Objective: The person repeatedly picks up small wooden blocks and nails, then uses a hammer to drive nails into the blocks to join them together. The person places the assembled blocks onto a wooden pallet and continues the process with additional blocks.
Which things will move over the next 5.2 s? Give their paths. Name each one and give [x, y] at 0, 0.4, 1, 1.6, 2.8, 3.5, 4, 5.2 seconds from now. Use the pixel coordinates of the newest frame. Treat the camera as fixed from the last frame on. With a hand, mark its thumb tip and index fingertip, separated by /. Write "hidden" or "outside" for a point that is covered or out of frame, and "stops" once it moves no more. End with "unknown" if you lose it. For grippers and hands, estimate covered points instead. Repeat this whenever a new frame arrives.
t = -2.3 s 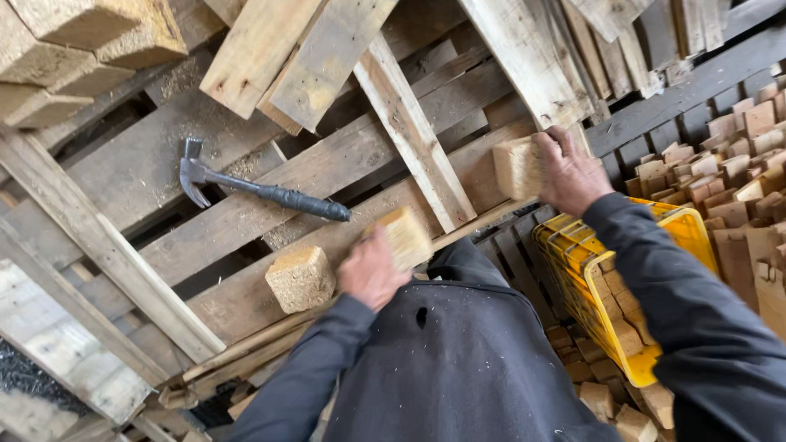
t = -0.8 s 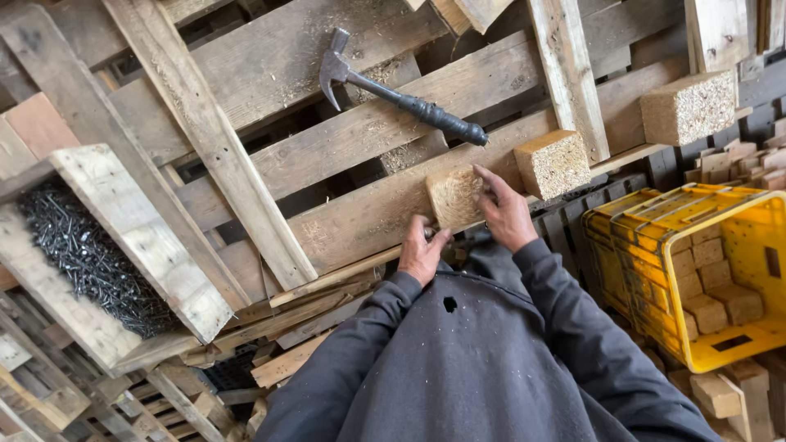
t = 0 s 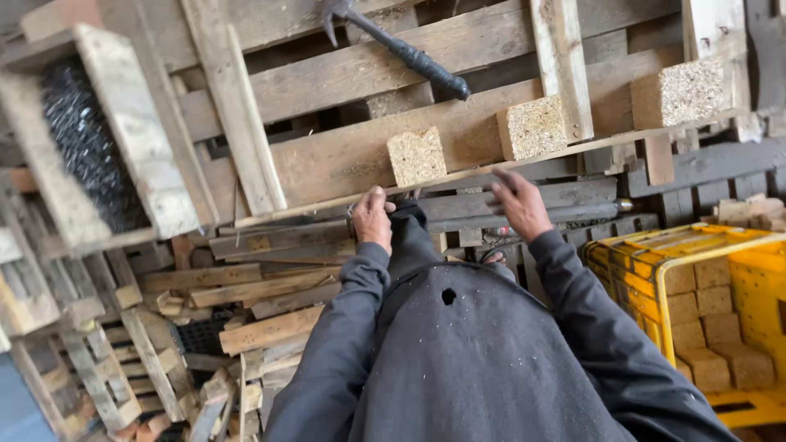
yellowish chipboard block: [532, 128] [532, 128] [530, 150] [518, 131] stops
pale chipboard block: [679, 95] [679, 95] [672, 115] [673, 95] stops
long pale wooden plank: [716, 27] [716, 27] [716, 27] [716, 27] [548, 137] [554, 148] [556, 153] [559, 120]
left hand: [378, 183]/[386, 186] [469, 230]/[479, 229] [519, 165]/[484, 137] [590, 111]/[582, 103] [503, 190]/[468, 138] [606, 175]/[596, 125] [610, 174]/[594, 129] [424, 97]/[438, 92]
right hand: [489, 179]/[490, 159] [498, 238]/[491, 225] [627, 143]/[715, 102] [645, 23]/outside [553, 130]/[568, 95] [663, 152]/[683, 143] [675, 149]/[680, 141] [428, 95]/[428, 54]

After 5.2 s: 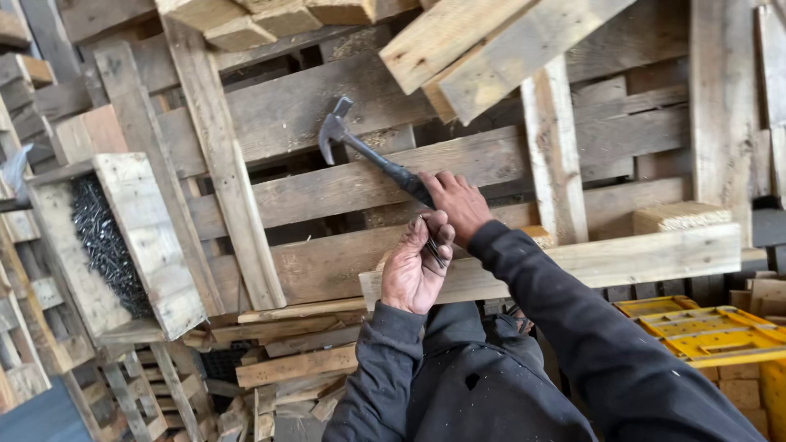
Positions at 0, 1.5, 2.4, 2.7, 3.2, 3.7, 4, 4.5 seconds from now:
claw hammer with black grip: [383, 163] [676, 342] [739, 344] outside outside [744, 355] [697, 330] [696, 343]
long pale wooden plank: [553, 265] [540, 282] [528, 285] [530, 284] [535, 282] [542, 286] [542, 286] [529, 281]
small bunch of nails: [434, 249] [680, 253] [654, 210] [658, 205] [662, 204] [648, 212] [653, 238] [648, 242]
left hand: [415, 224]/[429, 220] [687, 262]/[694, 252] [657, 217]/[670, 202] [662, 211]/[669, 202] [676, 208]/[669, 198] [653, 184]/[660, 195] [663, 210]/[664, 217] [668, 258]/[669, 246]
right hand: [424, 211]/[423, 172] [636, 384]/[632, 385] [702, 375]/[688, 388] outside outside [688, 381]/[678, 386] [657, 374]/[644, 377] [655, 383]/[641, 392]

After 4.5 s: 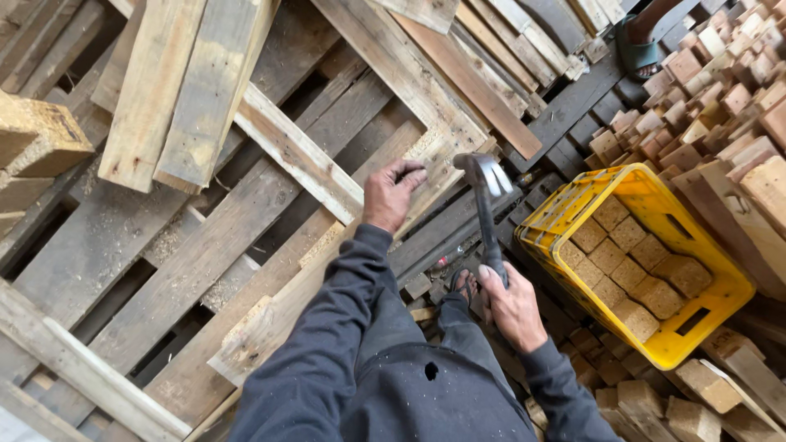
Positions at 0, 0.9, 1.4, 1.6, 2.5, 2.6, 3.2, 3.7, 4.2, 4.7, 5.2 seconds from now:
claw hammer with black grip: [486, 223] [491, 211] [490, 202] [715, 233] [454, 209] [437, 215] [431, 253] [384, 340] [366, 317] [406, 338] [401, 285]
long pale wooden plank: [334, 260] [329, 265] [333, 261] [332, 262] [345, 237] [340, 238] [356, 242] stops
small bunch of nails: [407, 173] [371, 157] [374, 155] [375, 157] hidden hidden hidden hidden hidden hidden [309, 275]
left hand: [425, 175]/[424, 166] [373, 158]/[371, 144] [381, 166]/[374, 148] [376, 160]/[372, 144] [305, 280]/[266, 263] [323, 298]/[267, 272] [354, 283]/[313, 248] [354, 284]/[320, 252] [352, 285]/[319, 253] [355, 283]/[320, 251] [306, 269]/[301, 262]
right hand: [483, 272]/[485, 285] [488, 250]/[492, 267] [490, 244]/[490, 264] [717, 239]/[671, 248] [460, 256]/[469, 267] [447, 262]/[457, 270] [430, 292]/[434, 301] [416, 374]/[423, 351] [385, 343]/[399, 328] [424, 385]/[432, 372] [404, 329]/[408, 333]

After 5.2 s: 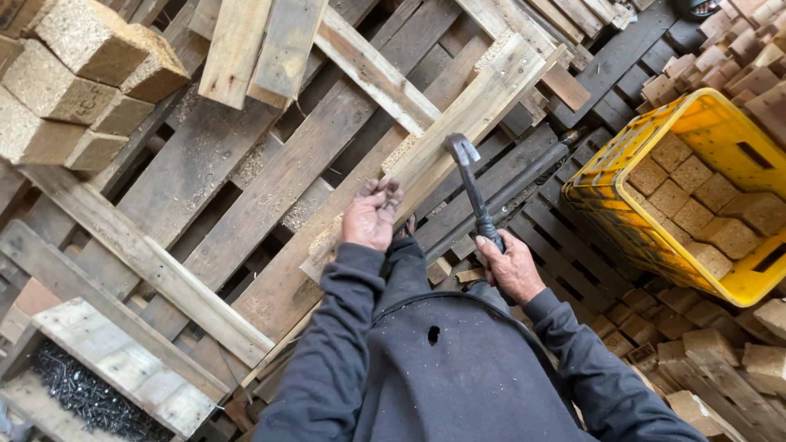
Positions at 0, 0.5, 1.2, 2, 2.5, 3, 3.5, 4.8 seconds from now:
claw hammer with black grip: [474, 199] [477, 200] [479, 194] [475, 182] [513, 189] [490, 206] [691, 191] [455, 177]
long pale wooden plank: [425, 163] [425, 163] [425, 163] [425, 163] [423, 162] [423, 163] [412, 162] [399, 149]
small bunch of nails: [382, 195] [380, 203] [412, 159] [414, 156] hidden hidden hidden [379, 160]
left hand: [379, 190]/[375, 182] [395, 198]/[392, 193] [425, 157]/[422, 150] [432, 150]/[427, 141] [432, 209]/[379, 158] [434, 199]/[390, 152] [375, 146]/[333, 135] [380, 157]/[371, 157]
right hand: [479, 240]/[481, 248] [481, 239]/[487, 251] [490, 238]/[487, 241] [488, 232]/[495, 243] [523, 242]/[523, 251] [505, 251]/[508, 262] outside/[667, 190] [489, 203]/[498, 215]

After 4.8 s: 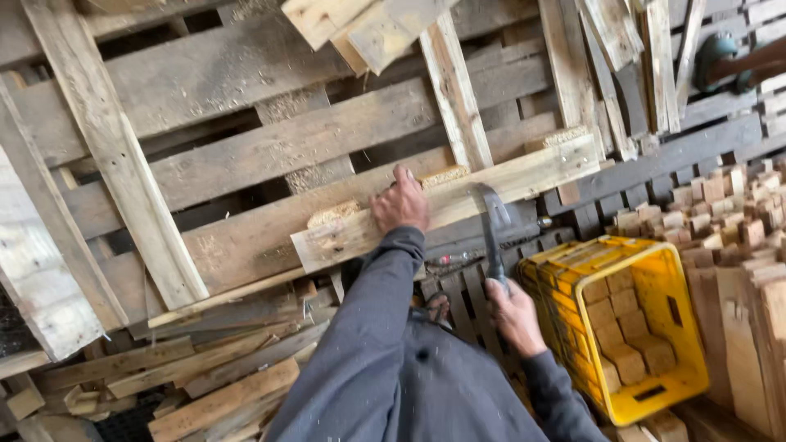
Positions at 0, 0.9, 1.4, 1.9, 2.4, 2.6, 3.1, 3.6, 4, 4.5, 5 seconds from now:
claw hammer with black grip: [493, 243] [404, 156] [370, 149] stops
small bunch of nails: [409, 179] [186, 94] [323, 200] hidden hidden hidden hidden hidden hidden hidden hidden
left hand: [413, 178]/[402, 172] [188, 75]/[184, 69] [335, 202]/[324, 191] [180, 236]/[173, 230] outside outside outside outside outside outside outside
right hand: [496, 274]/[496, 286] [427, 199]/[444, 172] [317, 195]/[304, 185] [277, 210]/[269, 207] outside outside outside outside outside outside outside

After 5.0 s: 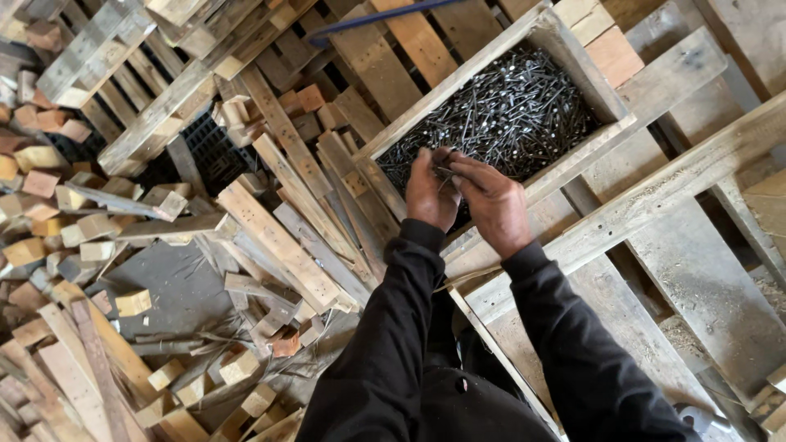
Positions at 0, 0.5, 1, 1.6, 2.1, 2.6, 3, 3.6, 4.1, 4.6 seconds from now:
claw hammer with black grip: [698, 424] [698, 424] [698, 424] [698, 424] [698, 424] [698, 424] [698, 424] outside outside outside
handful of steel nails: [442, 171] [433, 186] [431, 202] [598, 310] outside outside outside outside outside outside
left hand: [421, 145]/[445, 146] [423, 154]/[444, 141] [408, 163]/[426, 179] [604, 269]/[616, 285] outside outside outside outside outside outside
right hand: [458, 170]/[453, 155] [502, 165]/[500, 158] [472, 162]/[479, 162] [620, 316]/[618, 313] outside outside outside outside outside outside

